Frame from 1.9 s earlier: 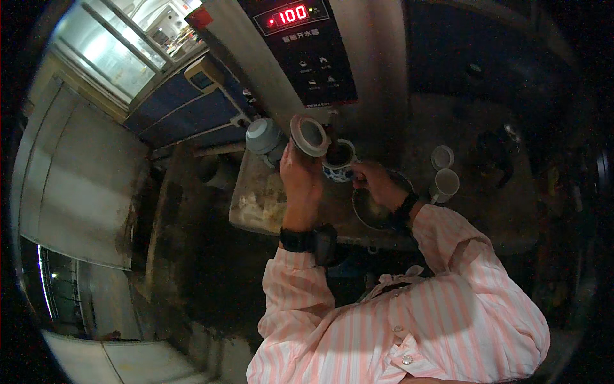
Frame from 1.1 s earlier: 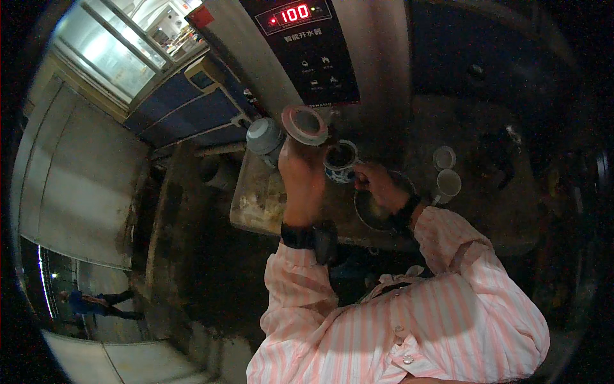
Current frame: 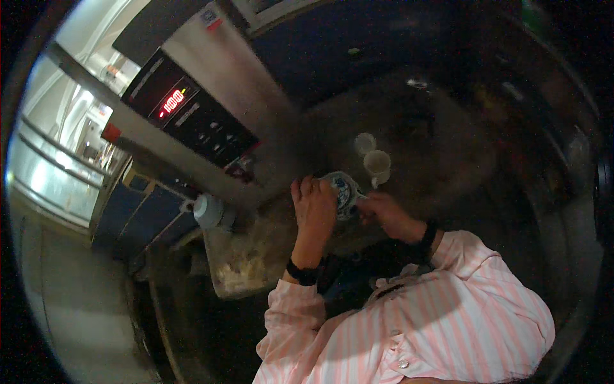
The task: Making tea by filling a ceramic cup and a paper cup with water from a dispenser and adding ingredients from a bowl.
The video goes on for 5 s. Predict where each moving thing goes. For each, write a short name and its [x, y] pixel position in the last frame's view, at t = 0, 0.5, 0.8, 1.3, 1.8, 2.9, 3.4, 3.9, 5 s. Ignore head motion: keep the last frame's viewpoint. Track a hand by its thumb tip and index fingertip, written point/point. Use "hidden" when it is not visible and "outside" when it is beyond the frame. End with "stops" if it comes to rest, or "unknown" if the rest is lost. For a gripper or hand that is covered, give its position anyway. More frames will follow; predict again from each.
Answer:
blue and white ceramic teapot: [341, 196] [414, 152] [480, 125] [542, 121] [557, 141] hidden hidden hidden hidden
blue and white teapot lid: [337, 192] [414, 144] [481, 122] [544, 118] [559, 137] hidden hidden hidden hidden
white mug: [377, 165] [377, 165] [377, 165] [377, 165] [377, 165] [377, 165] [346, 144] [265, 176] [254, 183]
red dispenser tap lever: [237, 170] [237, 170] [237, 170] [237, 170] [237, 170] [237, 170] [237, 170] [221, 151] [217, 154]
left hand: [334, 192]/[324, 185] [410, 143]/[404, 133] [473, 133]/[470, 111] [436, 178]/[434, 163] [397, 198]/[393, 188] [302, 224]/[297, 222] [230, 178]/[223, 169] [233, 169]/[228, 151] [221, 162]/[215, 151]
right hand: [360, 202]/[359, 212] [431, 162]/[424, 170] [496, 140]/[488, 144] [545, 135]/[542, 135] [544, 148]/[551, 145] [355, 181]/[352, 177] [358, 159]/[355, 164] [279, 176]/[286, 187] [272, 179]/[279, 187]

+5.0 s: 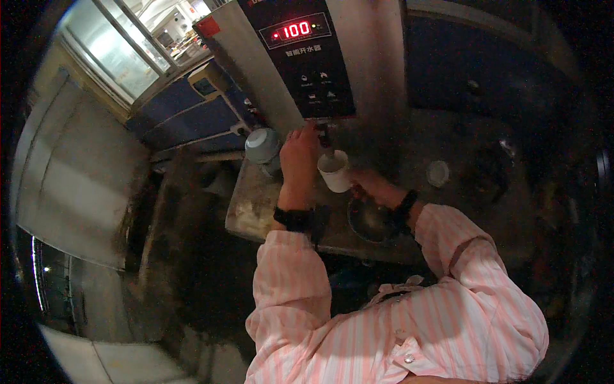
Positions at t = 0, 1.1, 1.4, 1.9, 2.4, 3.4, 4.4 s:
white mug: [335, 171] [456, 197] [474, 217] [451, 190] [403, 190] [391, 171] [411, 200]
white mug lid: [437, 173] [437, 173] [439, 175] [405, 181] [374, 208] [366, 191] [410, 189]
red dispenser tap lever: [322, 133] [336, 121] stops
left hand: [315, 137]/[314, 124] [416, 173]/[416, 168] [448, 165]/[450, 157] [404, 173]/[401, 168] [373, 203]/[373, 203] [374, 201]/[358, 192] [414, 212]/[412, 186]
right hand: [352, 174]/[354, 183] [471, 205]/[464, 213] [487, 226]/[481, 233] [469, 203]/[465, 210] [416, 200]/[420, 196] [405, 191]/[408, 184] [426, 203]/[421, 210]

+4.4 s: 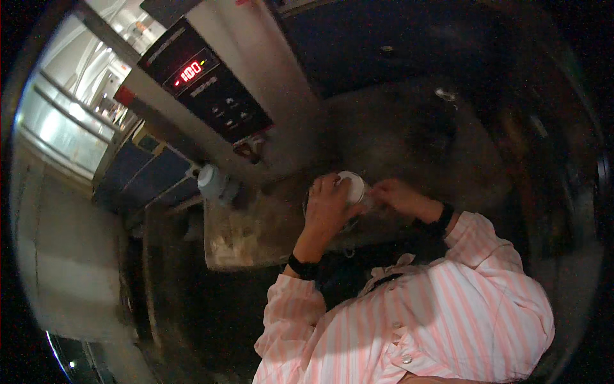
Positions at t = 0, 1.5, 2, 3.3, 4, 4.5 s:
white mug: [357, 195] [556, 149] [557, 153] hidden hidden hidden
white mug lid: [350, 185] [560, 143] [558, 148] hidden hidden hidden
left hand: [359, 207]/[347, 183] [449, 172]/[426, 142] [380, 233]/[358, 210] [319, 217]/[318, 219] [328, 200]/[331, 203] [320, 219]/[318, 220]
right hand: [369, 193]/[368, 201] [558, 157]/[552, 159] [543, 159]/[541, 160] [330, 206]/[327, 200] [318, 184]/[318, 188] [343, 183]/[338, 170]

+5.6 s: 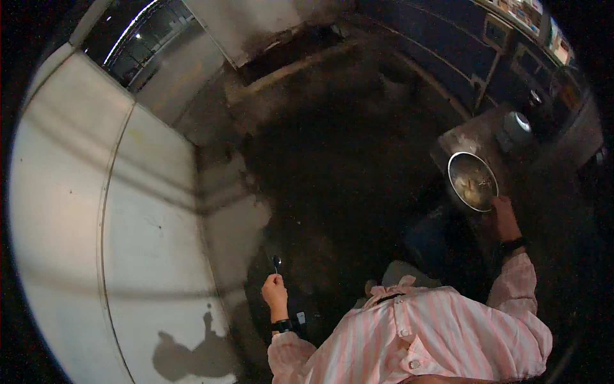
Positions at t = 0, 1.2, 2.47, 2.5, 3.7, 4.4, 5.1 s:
steel bowl: [473, 181] [360, 60] [350, 40] [348, 41] [340, 30] [352, 46] [334, 51]
metal spoon: [276, 266] [261, 182] hidden hidden hidden [293, 82] [330, 62]
left hand: [279, 276]/[279, 277] [261, 186]/[261, 191] [276, 155]/[273, 160] [276, 153]/[273, 157] [281, 170]/[281, 172] [290, 87]/[292, 87] [321, 61]/[327, 62]
right hand: [494, 201]/[494, 198] [375, 63]/[375, 67] [355, 37]/[359, 37] [355, 38]/[358, 38] [344, 23]/[346, 22] [371, 46]/[373, 45] [346, 74]/[357, 76]

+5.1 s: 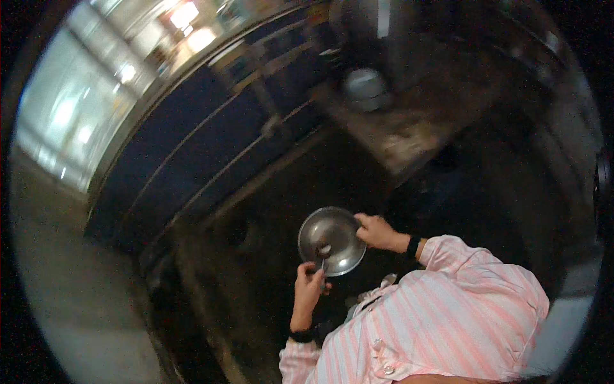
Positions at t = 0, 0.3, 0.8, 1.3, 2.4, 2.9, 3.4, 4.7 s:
steel bowl: [332, 241] [338, 237] [408, 166] [400, 120] [406, 106] [406, 106] [406, 106] [461, 277]
metal spoon: [323, 259] [330, 254] [410, 180] [405, 129] hidden hidden hidden [450, 155]
red dispenser tap lever: hidden hidden [381, 64] [401, 53] [413, 62] [416, 60] [417, 48] [417, 48]
left hand: [324, 271]/[318, 266] [300, 258]/[301, 251] [370, 178]/[365, 172] [392, 68]/[388, 55] [400, 89]/[404, 70] [402, 83]/[405, 70] [378, 104]/[366, 102] [479, 268]/[472, 271]
right hand: [362, 231]/[358, 220] [375, 239]/[377, 231] [418, 181]/[419, 180] [412, 136]/[408, 136] [479, 139]/[474, 141] [456, 133]/[451, 136] [409, 122]/[405, 121] [440, 146]/[440, 149]

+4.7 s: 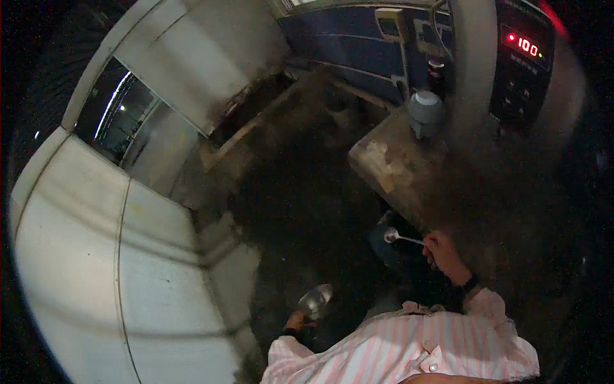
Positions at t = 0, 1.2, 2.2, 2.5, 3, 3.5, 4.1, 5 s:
steel bowl: [315, 301] [464, 197] [477, 194] stops
metal spoon: [404, 238] [472, 210] [482, 212] stops
red dispenser tap lever: [506, 130] [506, 130] [497, 149] [491, 152] stops
left hand: [313, 318]/[314, 312] [439, 215]/[445, 197] [477, 168]/[491, 153] [460, 177]/[470, 155] [410, 217]/[410, 205] [412, 221]/[418, 210] [415, 235]/[418, 225] [386, 258]/[388, 245]
right hand: [430, 243]/[429, 245] [479, 211]/[478, 212] [504, 278]/[505, 269] [495, 294]/[496, 288] [478, 305]/[485, 299] [488, 304]/[503, 299] [502, 311]/[510, 306] [505, 294]/[511, 288]

